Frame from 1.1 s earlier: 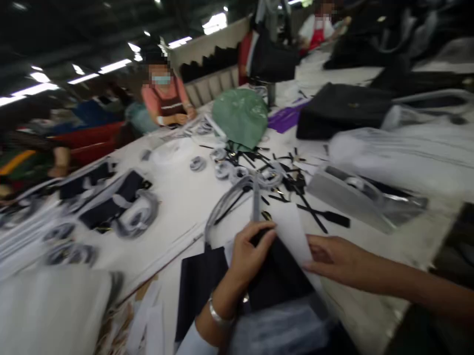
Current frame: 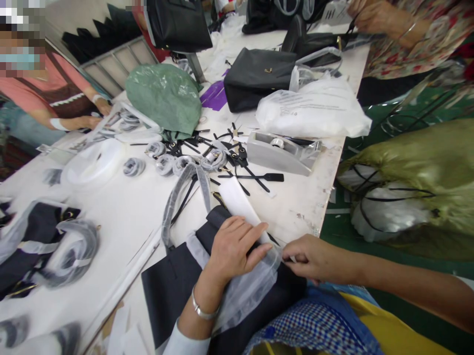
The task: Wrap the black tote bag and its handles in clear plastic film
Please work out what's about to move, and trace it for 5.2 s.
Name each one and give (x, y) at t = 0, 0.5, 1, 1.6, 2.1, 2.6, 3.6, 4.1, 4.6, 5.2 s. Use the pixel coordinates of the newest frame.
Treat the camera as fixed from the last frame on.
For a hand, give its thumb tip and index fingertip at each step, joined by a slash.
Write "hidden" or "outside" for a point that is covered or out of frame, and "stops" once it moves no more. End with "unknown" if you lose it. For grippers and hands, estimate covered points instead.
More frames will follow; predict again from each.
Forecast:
black tote bag with plastic-wrapped straps: (222, 286) (220, 283) (221, 280) (222, 278) (218, 277) (219, 276) (219, 275) (225, 272) (215, 272) (223, 282)
white foam wrapping strip: (256, 223) (257, 228) (260, 233) (261, 236) (264, 239) (277, 249) (278, 247) (272, 246) (271, 241) (288, 247)
left hand: (269, 247)/(265, 226) (264, 238)/(261, 222) (260, 238)/(258, 225) (248, 229)/(252, 217) (246, 227)/(250, 217) (242, 227)/(246, 213) (256, 233)/(259, 220) (228, 214)/(230, 197) (218, 206)/(218, 198) (226, 207)/(231, 199)
right hand: (290, 269)/(296, 278) (289, 270)/(296, 272) (293, 259)/(305, 270) (289, 256)/(291, 267) (284, 258)/(279, 259) (297, 261)/(308, 270) (280, 253)/(280, 257) (282, 250)/(281, 250) (245, 227)/(259, 229) (273, 229)/(265, 225)

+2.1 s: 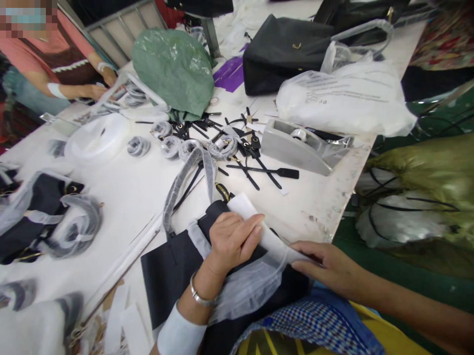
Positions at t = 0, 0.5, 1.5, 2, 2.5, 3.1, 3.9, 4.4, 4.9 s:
black tote bag with plastic-wrapped straps: (222, 276) (223, 275) (223, 274) (230, 272) (219, 269) (226, 280) (240, 286) (247, 306) (244, 315)
white foam wrapping strip: (272, 239) (284, 251) (287, 249) (280, 248) (280, 243) (301, 253) (293, 253) (291, 255) (302, 260)
left hand: (256, 226)/(261, 215) (251, 225)/(257, 211) (266, 233)/(271, 220) (236, 208)/(240, 191) (226, 199)/(226, 190) (234, 201)/(240, 193) (274, 248)/(271, 228) (258, 247)/(262, 228) (279, 264)/(282, 236)
right hand: (293, 262)/(286, 262) (306, 267)/(317, 277) (289, 256)/(287, 260) (291, 254)/(289, 253) (253, 224)/(269, 228) (286, 231)/(275, 225) (300, 260)/(285, 247) (309, 267)/(292, 254) (313, 271)/(292, 252)

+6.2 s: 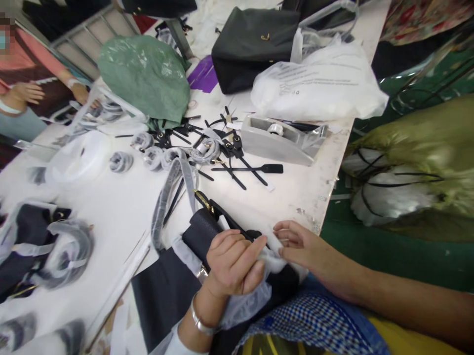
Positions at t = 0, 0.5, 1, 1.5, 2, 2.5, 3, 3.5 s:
black tote bag with plastic-wrapped straps: (209, 286) (205, 289) (206, 293) (207, 311) (204, 312) (199, 305) (199, 307) (209, 312)
white foam wrapping strip: (268, 252) (268, 251) (271, 259) (258, 258) (253, 257) (250, 255) (250, 252) (250, 248)
left hand: (262, 261)/(266, 240) (258, 237)/(263, 224) (266, 248)/(272, 237) (301, 300)/(302, 279) (303, 300)/(304, 282) (309, 307)/(301, 285) (302, 295)/(297, 280) (286, 278)/(293, 267)
right hand: (276, 251)/(273, 233) (278, 243)/(267, 245) (283, 265)/(273, 260) (287, 272)/(275, 279) (279, 266)/(273, 271) (221, 232)/(229, 233) (223, 217)/(223, 216) (285, 274)/(279, 272)

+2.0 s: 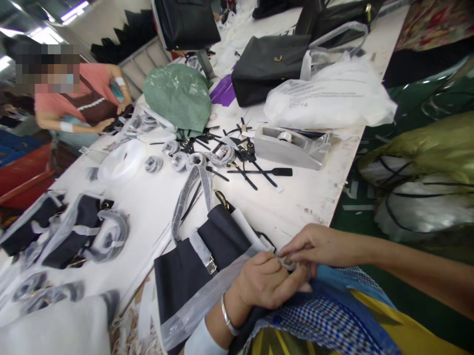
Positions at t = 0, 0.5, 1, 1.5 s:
left hand: (305, 286)/(305, 268) (309, 289)/(303, 270) (304, 279)/(299, 265) (290, 264)/(296, 254)
right hand: (283, 252)/(279, 259) (234, 222)/(241, 225) (236, 210)/(236, 210) (291, 264)/(285, 263)

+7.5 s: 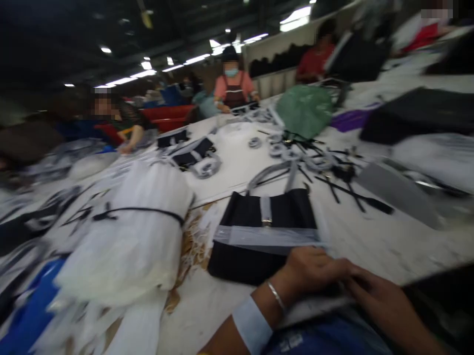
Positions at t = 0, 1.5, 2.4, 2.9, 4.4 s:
black tote bag with plastic-wrapped straps: (265, 239) (285, 225) (280, 227) stops
white foam wrapping strip: (323, 237) (325, 243) stops
left hand: (350, 282)/(346, 274) (326, 222)/(334, 218) (329, 218)/(320, 221) (329, 221)/(323, 222) (323, 212)/(317, 216)
right hand: (336, 271)/(331, 271) (333, 262)/(323, 263) (334, 266)/(329, 262) (331, 260)/(333, 263) (340, 269)/(332, 268)

